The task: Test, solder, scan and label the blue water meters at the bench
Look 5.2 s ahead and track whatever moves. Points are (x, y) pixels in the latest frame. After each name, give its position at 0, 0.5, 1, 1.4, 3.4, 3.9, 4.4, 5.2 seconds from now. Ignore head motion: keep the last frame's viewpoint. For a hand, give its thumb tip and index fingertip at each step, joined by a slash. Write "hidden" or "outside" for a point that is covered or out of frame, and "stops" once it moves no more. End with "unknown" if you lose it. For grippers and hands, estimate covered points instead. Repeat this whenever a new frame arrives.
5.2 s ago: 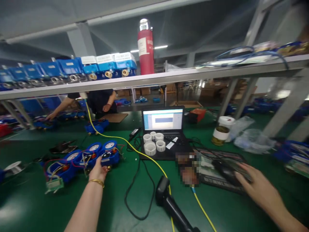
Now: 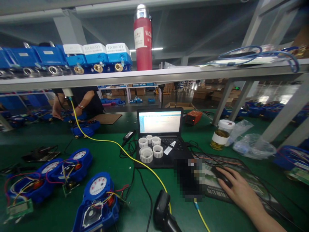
blue water meter with open housing: hidden hidden hidden (101, 207) (95, 198) stops
black barcode scanner: (165, 216) (165, 216) (165, 216) (169, 224) (169, 220) stops
black computer mouse: (222, 176) (222, 177) (215, 185) (226, 194) (224, 178) stops
black test cable: (150, 203) (150, 203) (150, 203) (150, 203) hidden hidden outside (145, 217)
right hand: (219, 178)/(217, 168) (219, 179)/(217, 168) (208, 185)/(207, 174) outside/(166, 215) (222, 180)/(218, 170) stops

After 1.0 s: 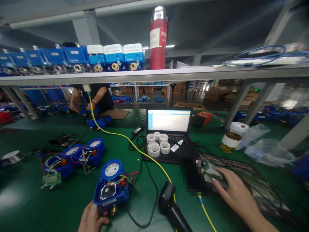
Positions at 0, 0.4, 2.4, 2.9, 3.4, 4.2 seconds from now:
blue water meter with open housing: hidden (115, 184) (109, 178) stops
black computer mouse: (221, 180) (232, 188) (231, 177) stops
black test cable: (147, 223) (147, 223) hidden hidden (152, 213) (154, 201)
right hand: (214, 181)/(214, 171) (169, 215)/(171, 200) (229, 179)/(226, 169) stops

